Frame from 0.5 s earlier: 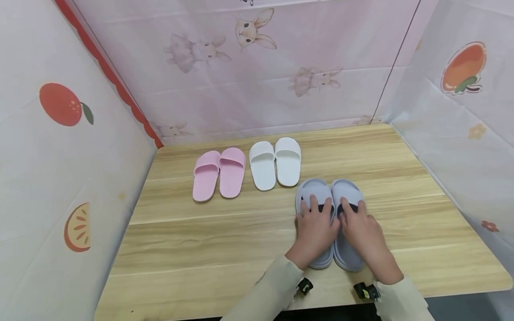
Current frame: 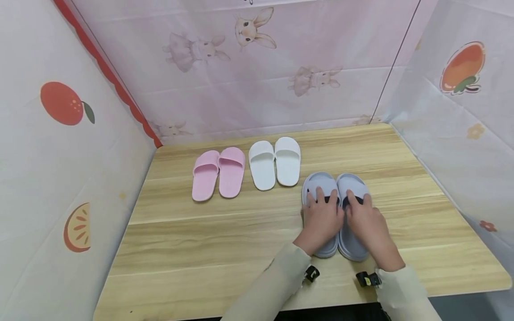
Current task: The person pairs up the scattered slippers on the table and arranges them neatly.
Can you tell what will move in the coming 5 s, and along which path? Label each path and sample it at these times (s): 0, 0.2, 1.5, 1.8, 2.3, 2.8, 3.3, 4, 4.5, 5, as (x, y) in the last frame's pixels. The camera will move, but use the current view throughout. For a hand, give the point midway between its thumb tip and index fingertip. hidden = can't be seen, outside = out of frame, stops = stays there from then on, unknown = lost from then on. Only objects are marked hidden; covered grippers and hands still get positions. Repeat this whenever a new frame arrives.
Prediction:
gray slipper: (321, 214) (323, 211) (327, 195) (327, 192) (328, 184) (328, 178) (328, 174) (327, 171) stops
gray slipper: (353, 217) (355, 214) (358, 196) (358, 192) (357, 185) (357, 178) (355, 172) (354, 169) stops
left hand: (334, 198) (335, 195) (339, 179) (338, 176) (338, 169) (338, 162) (337, 160) (336, 155) stops
right hand: (344, 198) (345, 195) (346, 179) (346, 175) (346, 168) (345, 161) (343, 156) stops

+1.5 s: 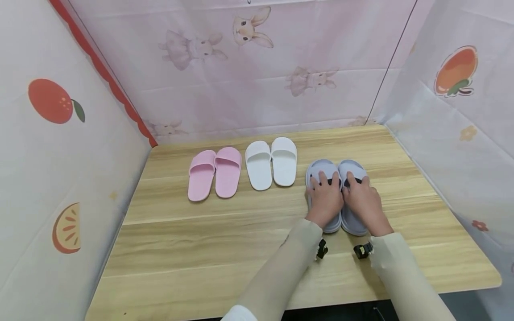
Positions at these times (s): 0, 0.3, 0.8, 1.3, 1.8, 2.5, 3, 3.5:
gray slipper: (324, 195) (324, 192) (324, 185) (324, 179) (324, 175) (323, 171) stops
gray slipper: (354, 196) (354, 193) (353, 185) (353, 179) (351, 173) (350, 169) stops
left hand: (335, 179) (335, 176) (335, 169) (334, 162) (333, 161) (332, 155) stops
right hand: (343, 179) (342, 176) (342, 168) (342, 161) (339, 156) stops

